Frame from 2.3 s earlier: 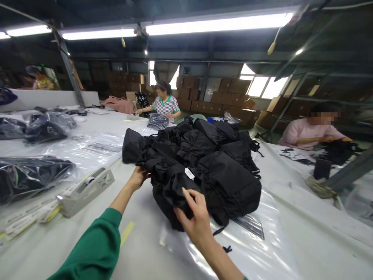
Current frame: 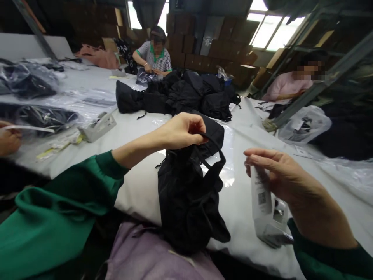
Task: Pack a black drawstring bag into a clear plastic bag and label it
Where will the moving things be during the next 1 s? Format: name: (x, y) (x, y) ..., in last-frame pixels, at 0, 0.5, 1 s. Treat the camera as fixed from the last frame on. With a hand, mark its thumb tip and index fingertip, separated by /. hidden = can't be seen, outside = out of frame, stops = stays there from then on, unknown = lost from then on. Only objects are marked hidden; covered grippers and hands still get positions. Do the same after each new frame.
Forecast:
black drawstring bag: (189, 198) (150, 207) hidden
left hand: (205, 141)/(202, 137) (156, 148)/(167, 143) (131, 171)/(145, 162)

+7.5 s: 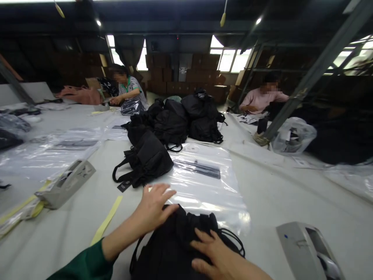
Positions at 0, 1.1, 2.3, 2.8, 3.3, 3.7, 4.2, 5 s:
black drawstring bag: (181, 249) (196, 244) (196, 244) (196, 244) (196, 244) (189, 273) (191, 265) (193, 231)
left hand: (175, 206)/(178, 196) (192, 192)/(192, 180) (197, 181)/(195, 176) (200, 173)/(200, 171) (187, 176)/(192, 172) (185, 237)/(195, 238) (181, 225)/(190, 218) (186, 201)/(187, 189)
right hand: (196, 259)/(189, 235) (220, 193)/(222, 186) unknown

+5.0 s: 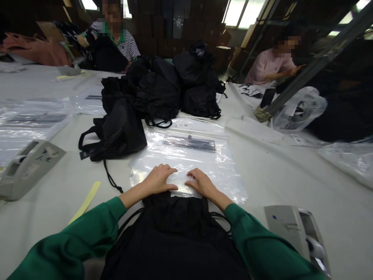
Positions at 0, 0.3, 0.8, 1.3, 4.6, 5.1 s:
black drawstring bag: (174, 241) (174, 241) (174, 241) (174, 241) (174, 241) (177, 194)
clear plastic bag: (186, 163) (187, 160) (188, 163) (186, 164) (183, 199) (179, 197)
left hand: (175, 185)/(176, 172) (172, 169)/(171, 174) (155, 159)/(157, 159) (142, 155)/(140, 152) (121, 232)/(121, 223) unknown
right hand: (188, 181)/(187, 179) (188, 169)/(189, 176) (222, 170)/(216, 170) (232, 180)/(236, 181) (250, 253)/(252, 241) unknown

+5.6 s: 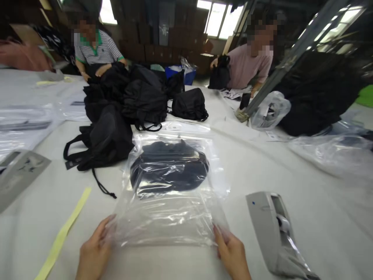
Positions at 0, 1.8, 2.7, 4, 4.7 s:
black drawstring bag: (169, 167) (166, 188) stops
clear plastic bag: (168, 191) (163, 234) (165, 210) (165, 202) (165, 198)
left hand: (116, 226)/(115, 214) outside (123, 260)/(139, 244) (156, 254)/(156, 248) (132, 242)/(147, 239)
right hand: (213, 221)/(211, 229) outside (189, 239)/(180, 231) (195, 264)/(172, 238) (211, 244)/(196, 233)

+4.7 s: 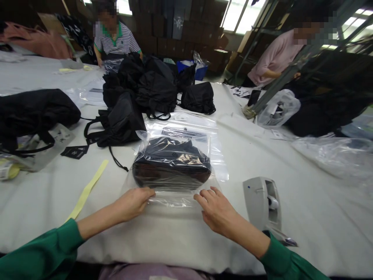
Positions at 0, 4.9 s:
black drawstring bag: (172, 165) (182, 154)
clear plastic bag: (172, 171) (179, 164)
left hand: (144, 198)/(156, 199) (166, 167)/(175, 166)

